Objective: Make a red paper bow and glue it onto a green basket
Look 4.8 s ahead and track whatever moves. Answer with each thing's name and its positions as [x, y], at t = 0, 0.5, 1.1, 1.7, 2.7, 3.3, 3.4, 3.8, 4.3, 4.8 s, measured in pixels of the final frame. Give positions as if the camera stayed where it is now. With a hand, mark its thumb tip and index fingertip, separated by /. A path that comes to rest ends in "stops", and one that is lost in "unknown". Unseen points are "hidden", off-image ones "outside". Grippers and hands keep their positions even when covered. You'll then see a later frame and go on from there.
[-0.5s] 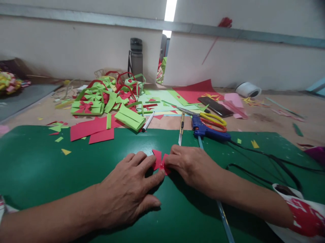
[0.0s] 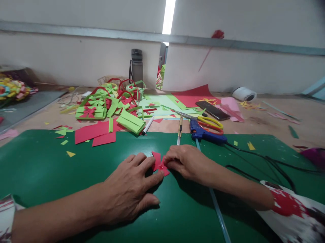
red paper bow: [160, 165] [162, 165] [163, 163] [163, 163] [166, 171] [157, 141] [157, 141] [155, 143] [156, 151] [156, 152]
left hand: [163, 203]/[166, 178] [163, 204]/[167, 177] [159, 195]/[165, 173] [153, 175]/[151, 178] [149, 163]/[149, 173] [153, 140]/[156, 139] [156, 139]/[161, 143] [157, 141]/[158, 149] [159, 145]/[162, 154] [161, 147]/[162, 157]
right hand: [168, 164]/[166, 168] [167, 148]/[163, 153] [171, 148]/[168, 151] [163, 148]/[153, 145] [172, 165]/[171, 164] [159, 144]/[165, 149] [159, 142]/[164, 149] [155, 150]/[161, 154] [160, 138]/[158, 141] [162, 142]/[160, 144]

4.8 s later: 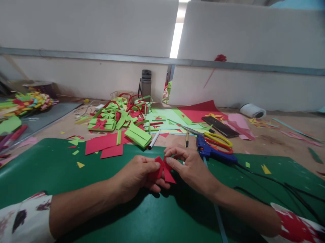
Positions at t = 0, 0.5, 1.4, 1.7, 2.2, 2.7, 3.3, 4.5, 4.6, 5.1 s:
left hand: [167, 165]/[169, 175] [167, 164]/[169, 174] [166, 164]/[167, 174] [166, 166]/[166, 174] [166, 169]/[167, 172] [167, 170]/[168, 175] [171, 177]/[168, 176] [171, 170]/[165, 173] [170, 169]/[165, 173] [171, 172]/[165, 173]
right hand: [168, 159]/[166, 162] [169, 160]/[165, 164] [169, 164]/[163, 167] [170, 165]/[162, 167] [174, 169]/[162, 167] [171, 158]/[165, 157] [167, 168]/[169, 174] [166, 165]/[169, 173] [166, 159]/[169, 171] [167, 171]/[168, 174]

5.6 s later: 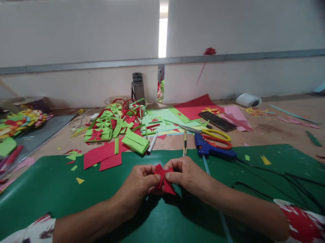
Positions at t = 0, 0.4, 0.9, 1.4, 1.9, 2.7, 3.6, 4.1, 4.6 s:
red paper bow: [162, 180] [162, 182] [163, 184] [163, 181] [163, 177] [162, 167] [162, 167] [178, 171] [175, 166]
left hand: [168, 178]/[164, 179] [168, 177]/[164, 181] [169, 179]/[164, 182] [167, 179]/[162, 179] [164, 172]/[161, 175] [127, 134]/[126, 132] [167, 196]/[167, 187] [133, 142]/[136, 145] [186, 212]/[183, 187]
right hand: [168, 178]/[166, 179] [167, 180]/[165, 181] [166, 177]/[167, 181] [166, 173]/[166, 179] [168, 165]/[165, 154] [168, 148]/[164, 141] [178, 130]/[179, 127] [165, 137]/[167, 140] [170, 135]/[169, 140]

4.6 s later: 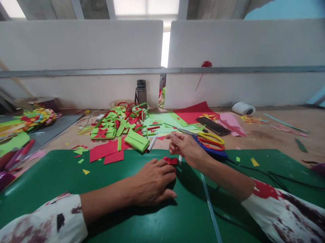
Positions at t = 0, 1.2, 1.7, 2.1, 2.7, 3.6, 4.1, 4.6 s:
red paper bow: [171, 161] [148, 157] [148, 157] [149, 158] [155, 172] [162, 182] stops
left hand: [179, 199]/[177, 180] [145, 160]/[151, 163] [154, 181]/[157, 175] [153, 184]/[155, 186] [148, 172]/[152, 171] [158, 204]/[158, 196] [159, 202]/[161, 191] [130, 136]/[131, 131]
right hand: [167, 132]/[167, 138] [157, 142]/[157, 143] [160, 152]/[152, 151] [158, 161]/[149, 160] [165, 160]/[160, 161] [155, 155]/[155, 152] [175, 134]/[174, 130] [153, 145]/[152, 137]

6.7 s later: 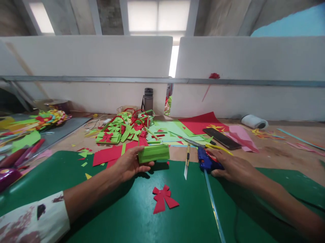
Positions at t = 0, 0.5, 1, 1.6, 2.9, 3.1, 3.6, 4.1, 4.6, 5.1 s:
green paper basket: [154, 154] [154, 152] [156, 155] hidden [159, 157] [160, 157] [160, 157] [159, 156] [158, 155] hidden
blue hot glue gun: [206, 161] [211, 146] [190, 164] [186, 168] [186, 170] [185, 171] [186, 171] [187, 171] [182, 173] [186, 167]
right hand: [215, 169]/[206, 151] [208, 155]/[206, 151] [186, 175]/[181, 174] [182, 180]/[185, 186] [181, 182]/[187, 187] [181, 183]/[183, 184] [181, 182]/[183, 185] [182, 183]/[178, 176] [182, 186]/[176, 162] [185, 178]/[179, 155]

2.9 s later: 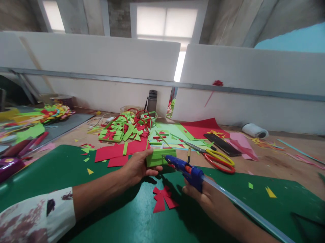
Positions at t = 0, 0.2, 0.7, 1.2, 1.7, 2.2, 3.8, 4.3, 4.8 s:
blue hot glue gun: [189, 171] [188, 172] [188, 172] [190, 172] [184, 174] [189, 169] [198, 158] [201, 161] [201, 161]
right hand: [183, 183]/[187, 189] [183, 184]/[184, 185] [183, 184]/[184, 186] [184, 184]/[179, 177] [183, 187]/[177, 163] [186, 180]/[182, 157] [196, 168]/[192, 165] [167, 193]/[166, 194] [166, 187]/[167, 186]

